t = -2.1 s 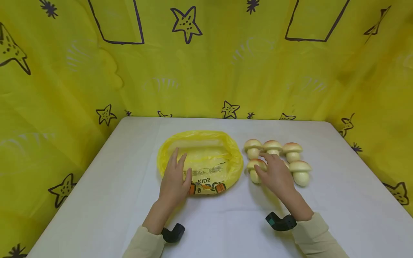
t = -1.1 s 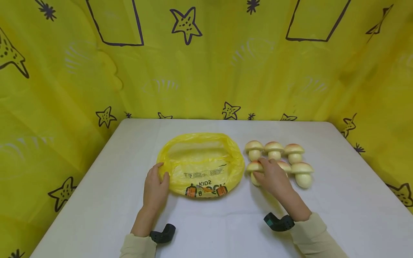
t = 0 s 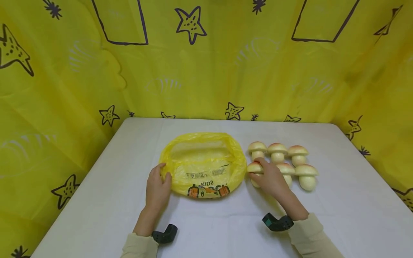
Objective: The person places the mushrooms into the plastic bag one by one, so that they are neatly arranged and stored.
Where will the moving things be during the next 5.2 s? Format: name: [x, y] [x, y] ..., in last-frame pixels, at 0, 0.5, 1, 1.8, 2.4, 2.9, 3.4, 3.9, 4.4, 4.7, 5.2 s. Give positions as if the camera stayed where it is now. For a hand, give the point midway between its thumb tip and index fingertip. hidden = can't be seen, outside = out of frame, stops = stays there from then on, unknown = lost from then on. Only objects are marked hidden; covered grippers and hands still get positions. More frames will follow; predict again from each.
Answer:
cream mushroom with reddish cap: [256, 172] [261, 166] [255, 161] [236, 155] [223, 152] [206, 151] [195, 153] [189, 154] [185, 154] [184, 154] [181, 154]
right hand: [255, 168] [261, 161] [254, 155] [236, 150] [222, 147] [203, 146] [193, 149] [187, 150] [185, 149] [183, 149] [181, 148]

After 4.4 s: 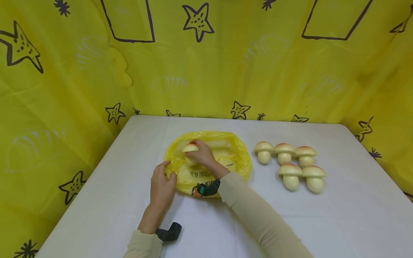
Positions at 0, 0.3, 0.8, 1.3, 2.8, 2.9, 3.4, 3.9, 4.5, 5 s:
right hand: [190, 148] [189, 148] [187, 147] [186, 147] [196, 150] [198, 151] [206, 152] [221, 152] [235, 153] [249, 151]

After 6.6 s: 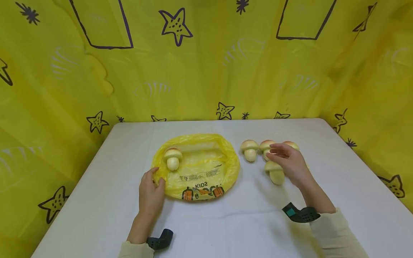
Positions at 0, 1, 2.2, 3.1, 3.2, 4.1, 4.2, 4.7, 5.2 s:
cream mushroom with reddish cap: [276, 171] [276, 171] [273, 171] [270, 165] [269, 164] [258, 162] [256, 161] [242, 158] [227, 158]
right hand: [272, 150] [276, 163] [270, 166] [267, 159] [267, 159] [254, 157] [252, 157] [238, 155] [223, 155]

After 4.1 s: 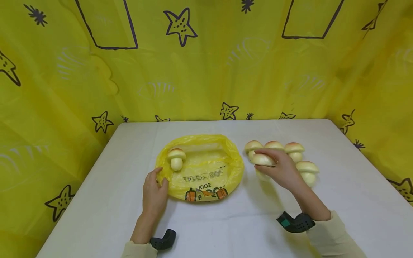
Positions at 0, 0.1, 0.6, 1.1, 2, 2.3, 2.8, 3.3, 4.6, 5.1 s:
cream mushroom with reddish cap: [263, 164] [261, 163] [246, 160] [231, 160] [214, 159] [208, 159] [204, 159] [198, 157] stops
right hand: [259, 159] [257, 159] [242, 156] [227, 157] [210, 156] [205, 156] [200, 155] [195, 153] stops

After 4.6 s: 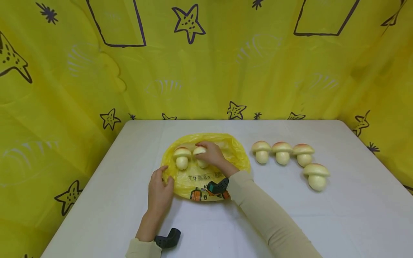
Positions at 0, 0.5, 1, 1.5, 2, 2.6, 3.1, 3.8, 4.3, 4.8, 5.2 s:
right hand: [198, 150] [201, 149] [211, 150] [231, 149] [251, 149] [268, 148] [282, 148] [313, 150] [324, 157] [318, 171] [313, 170]

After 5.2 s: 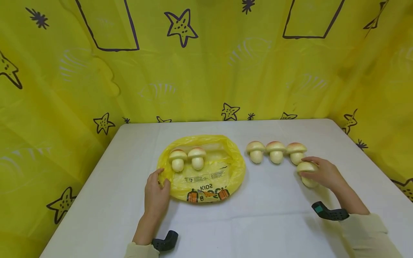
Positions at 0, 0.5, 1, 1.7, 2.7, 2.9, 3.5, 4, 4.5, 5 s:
cream mushroom with reddish cap: [308, 173] [307, 172] [301, 171] [292, 169] [271, 166] [267, 166] [252, 162] [242, 161] [234, 160] [227, 159]
right hand: [305, 167] [304, 167] [298, 164] [290, 161] [266, 158] [263, 157] [249, 155] [238, 155] [230, 154] [224, 154]

